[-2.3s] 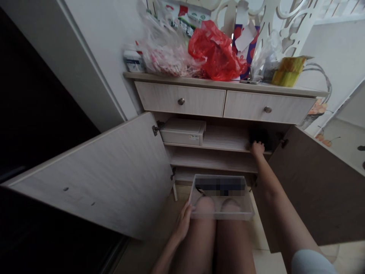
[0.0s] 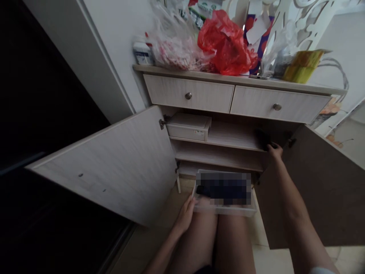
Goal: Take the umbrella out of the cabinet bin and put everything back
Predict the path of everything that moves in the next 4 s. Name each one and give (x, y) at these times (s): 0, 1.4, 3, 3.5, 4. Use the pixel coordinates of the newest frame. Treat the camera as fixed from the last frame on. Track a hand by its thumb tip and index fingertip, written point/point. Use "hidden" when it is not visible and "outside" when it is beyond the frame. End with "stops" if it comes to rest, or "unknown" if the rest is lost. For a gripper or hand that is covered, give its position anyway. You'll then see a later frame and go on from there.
clear plastic bin: (224, 194) hidden (245, 197) (254, 172) hidden
white plastic drawer case: (189, 127) (189, 127) (193, 141) (187, 157) (191, 167)
dark navy folded umbrella: (224, 183) hidden hidden (258, 161) hidden
blue patterned folded umbrella: (222, 193) hidden (249, 194) (254, 170) hidden
black patterned folded umbrella: (264, 140) hidden (254, 211) (253, 184) hidden

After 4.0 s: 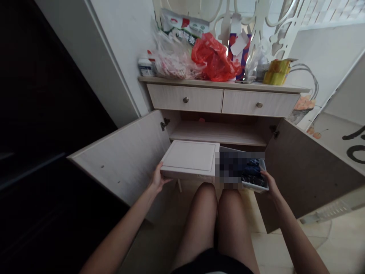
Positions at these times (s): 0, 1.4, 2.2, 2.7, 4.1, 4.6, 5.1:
white plastic drawer case: (190, 160) (216, 132) (217, 125) (217, 124) (217, 124) (217, 124) hidden
light wood cabinet door: (131, 160) (131, 160) (131, 160) (131, 160) (156, 161) (187, 147) (190, 144)
light wood cabinet door: (302, 172) (302, 172) (302, 172) (302, 172) hidden (254, 151) (251, 147)
left hand: (163, 163)/(167, 161) (200, 138)/(196, 135) (205, 130)/(204, 131) (204, 128)/(204, 128) (137, 176)/(140, 173) (203, 150)/(203, 150) (215, 139)/(214, 139)

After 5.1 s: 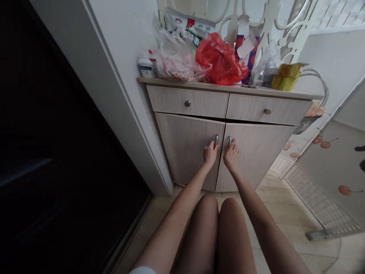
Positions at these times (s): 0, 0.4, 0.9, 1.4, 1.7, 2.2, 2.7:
left hand: (218, 146)/(217, 146) (219, 143)/(218, 143) (218, 142)/(218, 140) (216, 142)/(215, 140) (201, 155)/(203, 144) (208, 152)/(208, 141) (220, 142)/(219, 139)
right hand: (227, 148)/(234, 139) (226, 144)/(233, 136) (225, 143)/(232, 135) (227, 148)/(233, 141) (244, 158)/(245, 141) (237, 155)/(238, 142) (225, 139)/(226, 138)

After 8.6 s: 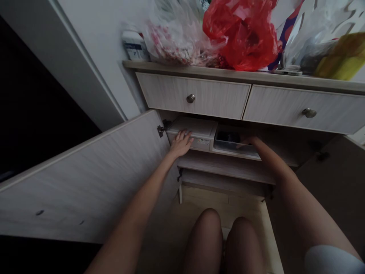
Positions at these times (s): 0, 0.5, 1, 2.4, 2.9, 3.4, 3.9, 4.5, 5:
light wood cabinet door: (100, 183) (100, 183) (100, 183) hidden (160, 190) (193, 166) (196, 158) stops
light wood cabinet door: (325, 202) (325, 202) (325, 202) outside (317, 215) (289, 188) (284, 173) stops

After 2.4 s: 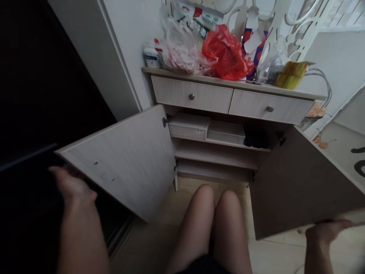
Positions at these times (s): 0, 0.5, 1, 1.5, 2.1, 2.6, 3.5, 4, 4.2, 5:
light wood cabinet door: hidden (166, 163) (191, 147) stops
light wood cabinet door: (299, 183) (267, 168) (255, 157) (255, 151) stops
right hand: (350, 223)/(333, 197) (270, 184)/(264, 182) (234, 150)/(232, 152) (229, 139)/(229, 140) (228, 136)/(229, 137) (228, 138)/(230, 139) (247, 149)/(243, 164) (249, 128)/(240, 142) (243, 130)/(237, 144) (230, 139)/(227, 141)

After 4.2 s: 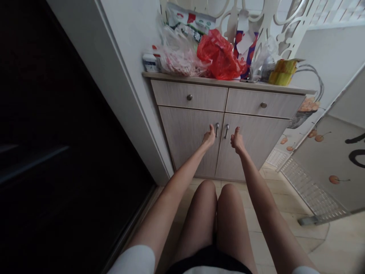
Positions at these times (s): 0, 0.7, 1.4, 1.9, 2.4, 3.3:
clear plastic bin: (224, 130) (224, 130) (224, 130) (224, 130) (224, 130) (227, 141)
light wood cabinet door: (192, 142) (192, 143) (179, 151) (147, 159) (134, 153) (134, 153)
light wood cabinet door: (253, 147) (252, 148) (264, 156) (292, 171) (300, 171) (300, 171)
left hand: (212, 123)/(214, 138) (216, 136)/(217, 138) (181, 163)/(182, 163) (121, 170)/(119, 174) (149, 163)/(142, 159) unknown
right hand: (239, 126)/(234, 139) (227, 136)/(225, 138) (265, 173)/(261, 173) (315, 194)/(311, 196) (304, 183)/(310, 175) (242, 149)/(241, 149)

